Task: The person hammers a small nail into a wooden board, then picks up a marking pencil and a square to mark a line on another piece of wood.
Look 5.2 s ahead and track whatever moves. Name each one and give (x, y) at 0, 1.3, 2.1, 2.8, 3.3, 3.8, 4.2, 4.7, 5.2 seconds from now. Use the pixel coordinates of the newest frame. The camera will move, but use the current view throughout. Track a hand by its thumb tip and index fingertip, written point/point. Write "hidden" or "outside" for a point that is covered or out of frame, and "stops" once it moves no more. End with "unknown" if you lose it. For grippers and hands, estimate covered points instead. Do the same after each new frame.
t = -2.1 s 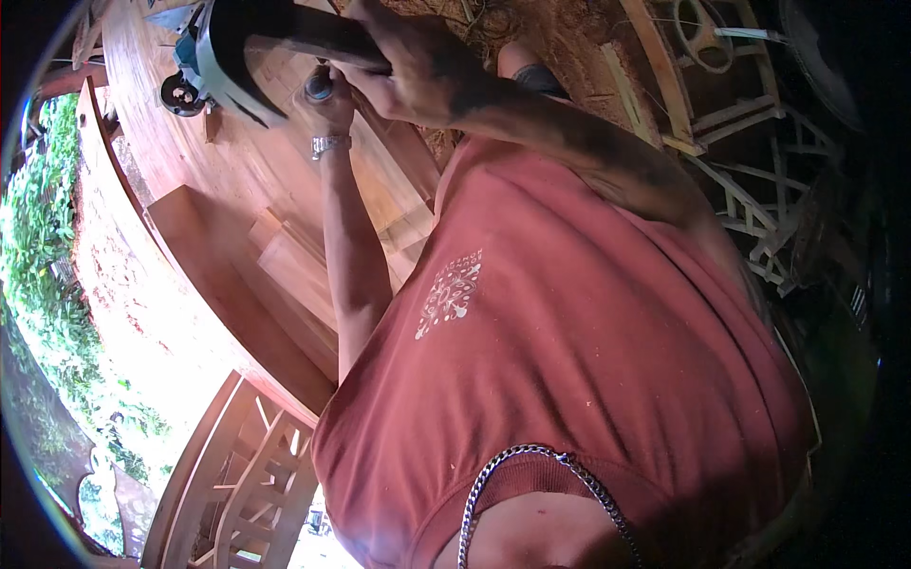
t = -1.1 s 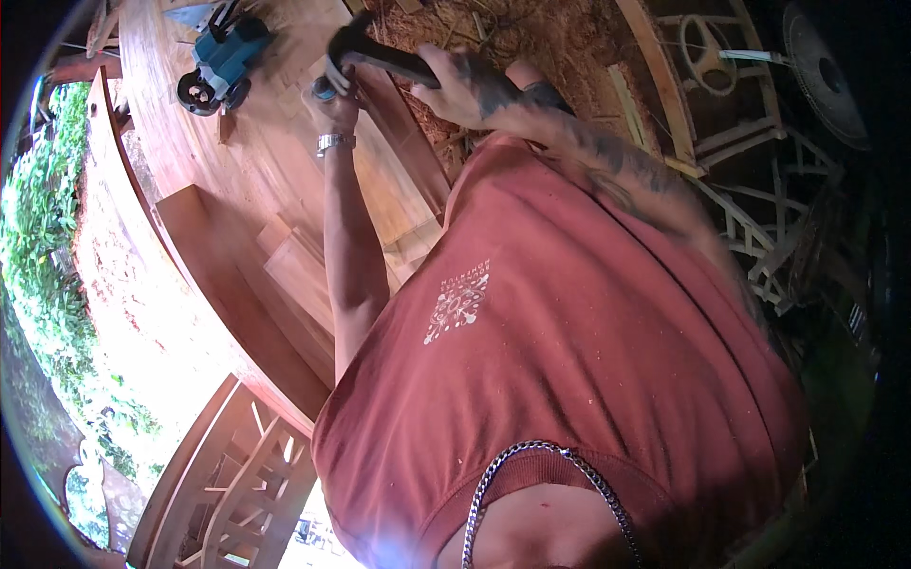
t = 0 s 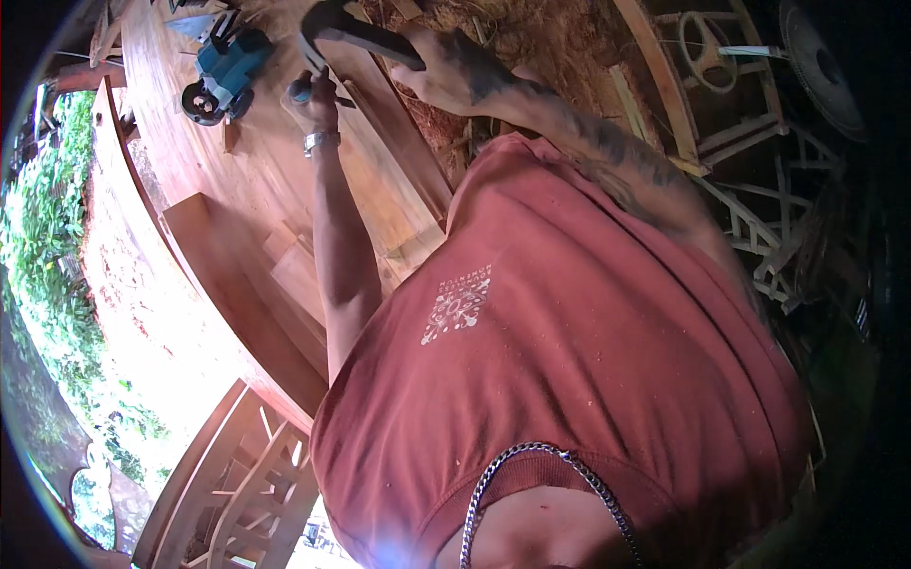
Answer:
black claw hammer: (367, 37) (450, 70) (377, 60) (401, 42) (359, 48) (433, 54) (337, 10) (379, 61) (399, 57)
blue-handled chisel: (316, 95) (314, 74) (325, 76) (318, 62) (323, 67) (305, 74) (324, 60) (289, 78) (322, 67)
left hand: (322, 69)/(328, 80) (323, 48)/(329, 63) (341, 51)/(333, 54) (330, 40)/(332, 53) (336, 39)/(331, 41) (305, 46)/(312, 59) (339, 40)/(339, 56) (285, 51)/(296, 64) (334, 47)/(333, 61)
right hand: (398, 75)/(404, 49) (467, 103)/(477, 81) (409, 77)/(403, 57) (417, 76)/(432, 61) (393, 65)/(381, 45) (447, 83)/(456, 67) (362, 48)/(374, 28) (411, 86)/(407, 64) (422, 87)/(422, 61)

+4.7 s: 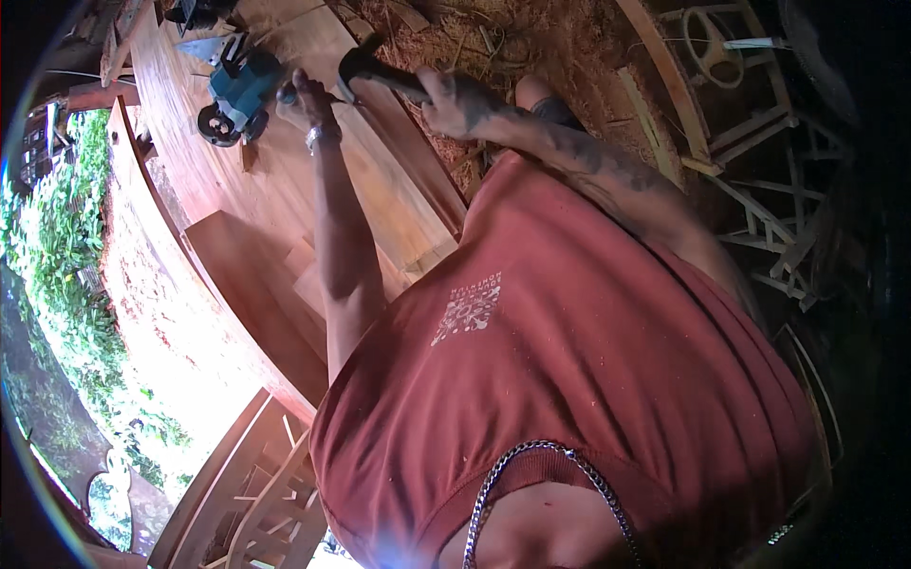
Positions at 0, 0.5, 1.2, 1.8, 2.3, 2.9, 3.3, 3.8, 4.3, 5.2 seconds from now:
black claw hammer: (391, 80) (410, 75) (359, 53) (492, 79) (373, 82) (430, 85) (372, 68) (399, 64) (412, 96) (395, 107)
blue-handled chisel: (303, 97) (336, 85) (347, 76) (338, 104) (348, 101) (350, 116) (361, 108) (351, 116) (324, 128) (367, 129)
left hand: (298, 70)/(309, 82) (347, 65)/(346, 78) (362, 62)/(359, 69) (339, 75)/(348, 91) (366, 78)/(360, 81) (358, 89)/(365, 101) (376, 87)/(375, 95) (368, 88)/(369, 106) (306, 103)/(316, 112) (379, 87)/(378, 89)
right hand: (424, 104)/(419, 81) (434, 105)/(434, 78) (404, 79)/(400, 53) (500, 115)/(510, 99) (399, 99)/(400, 81) (450, 109)/(450, 75) (406, 108)/(410, 77) (429, 104)/(429, 74) (445, 124)/(438, 101) (434, 125)/(415, 93)

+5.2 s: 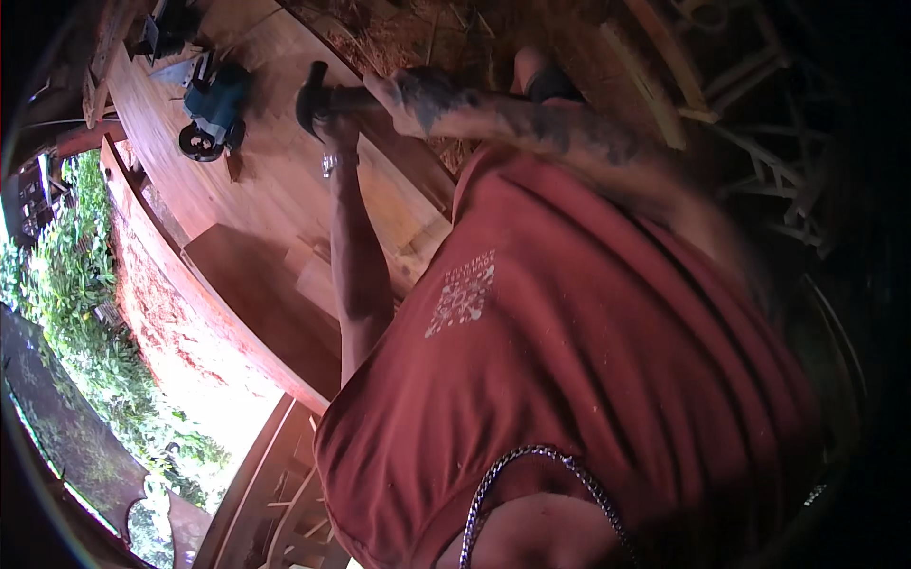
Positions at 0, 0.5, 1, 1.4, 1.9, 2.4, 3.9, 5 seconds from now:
black claw hammer: (349, 98) (360, 106) (384, 67) (300, 81) (348, 85) (311, 73) (378, 132) (370, 126)
blue-handled chisel: (332, 125) (323, 132) (322, 124) (324, 122) (313, 135) (342, 126) hidden hidden
left hand: (335, 83)/(336, 85) (323, 103)/(333, 107) (323, 96)/(333, 112) (333, 95)/(340, 110) (306, 110)/(316, 114) (351, 103)/(354, 112) (362, 118)/(355, 117) (346, 112)/(346, 115)
right hand: (391, 107)/(365, 80) (395, 116)/(370, 85) (416, 91)/(412, 67) (345, 105)/(341, 70) (398, 105)/(385, 88) (365, 98)/(354, 74) (416, 135)/(396, 111) (417, 123)/(393, 102)

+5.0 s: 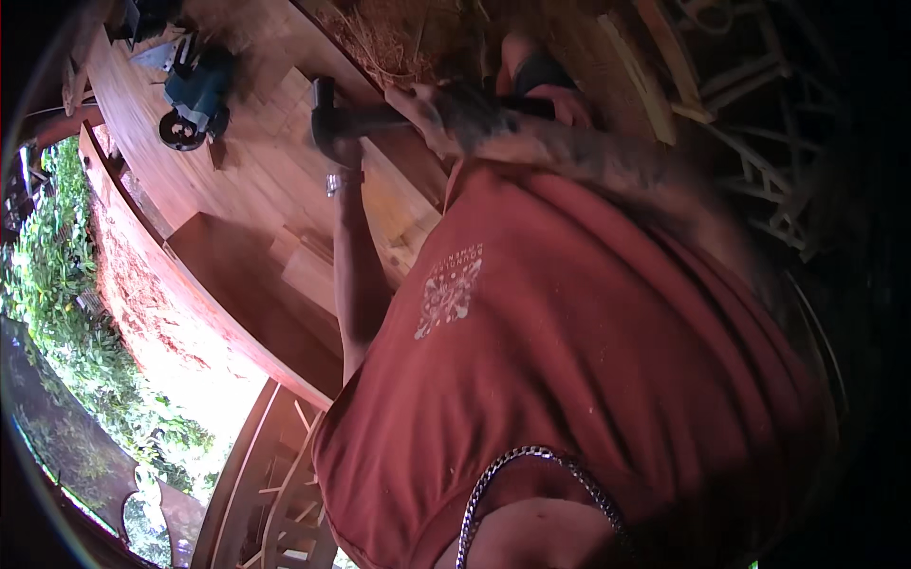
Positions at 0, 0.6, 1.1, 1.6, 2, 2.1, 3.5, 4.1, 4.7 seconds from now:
black claw hammer: (366, 121) (386, 83) (379, 123) (379, 90) (357, 130) (385, 126) (392, 91) (420, 99) hidden
blue-handled chisel: hidden (331, 142) (330, 144) (330, 145) hidden hidden (313, 156) (340, 163) (330, 159)
left hand: (338, 103)/(337, 105) (341, 114)/(351, 123) (363, 117)/(355, 118) (336, 118)/(343, 125) (360, 124)/(346, 117) (367, 120)/(349, 106) (289, 135)/(306, 141) (325, 135)/(345, 146) (372, 150)/(367, 137)
right hand: (416, 119)/(392, 96) (427, 101)/(418, 74) (422, 123)/(400, 101) (429, 104)/(417, 86) (408, 131)/(391, 108) (428, 126)/(406, 106) (434, 116)/(420, 83) (453, 119)/(442, 84) (424, 163)/(413, 155)

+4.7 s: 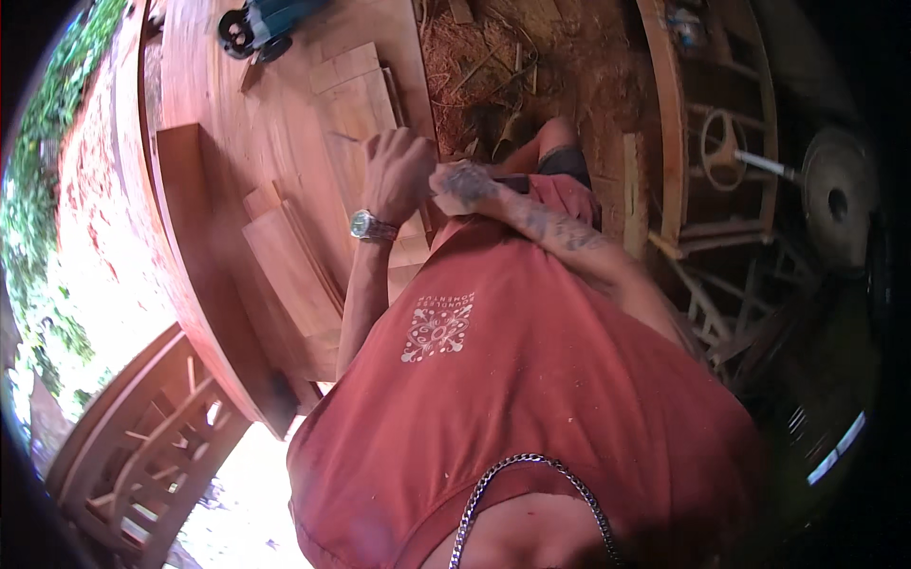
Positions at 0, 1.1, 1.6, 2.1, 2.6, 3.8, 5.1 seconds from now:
black claw hammer: hidden (393, 163) (311, 109) (312, 110) (312, 111) (309, 114) (303, 129)
blue-handled chisel: (382, 148) (484, 113) (427, 92) (438, 147) (421, 94) (431, 163) (449, 193)
left hand: (424, 163)/(428, 148) (392, 175)/(392, 152) (329, 108)/(305, 109) (328, 109)/(305, 111) (326, 112)/(304, 111) stops
right hand: (444, 195)/(437, 182) (450, 80)/(446, 85) (408, 83)/(408, 77) (415, 148)/(421, 142) (400, 87)/(410, 93) (420, 172)/(434, 170) (436, 192)/(450, 194)

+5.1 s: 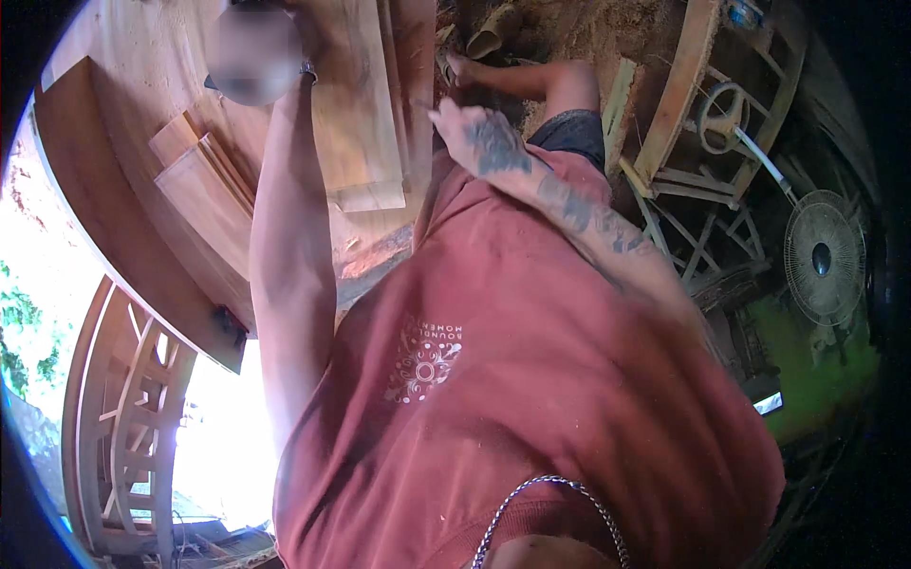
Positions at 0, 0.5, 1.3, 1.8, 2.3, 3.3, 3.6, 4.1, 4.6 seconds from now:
black claw hammer: (235, 28) (245, 4) (243, 13) stops
blue-handled chisel: (450, 124) outside (621, 132) (641, 177) (638, 133) (646, 162) (652, 162) (628, 157) (639, 157)
narrow wooden board with tenons: (209, 201) (209, 201) (209, 201) (209, 201) (209, 201) (224, 195) (198, 214) (178, 247) (357, 158)
left hand: (270, 3)/(234, 9) outside (339, 50)/(292, 20) unknown
right hand: (432, 121)/(449, 124) (395, 7)/outside (609, 122)/(606, 123) (648, 157)/(649, 149) (643, 110)/(638, 109) (643, 140)/(644, 143) (657, 143)/(652, 147) (636, 129)/(643, 129) (643, 131)/(654, 134)

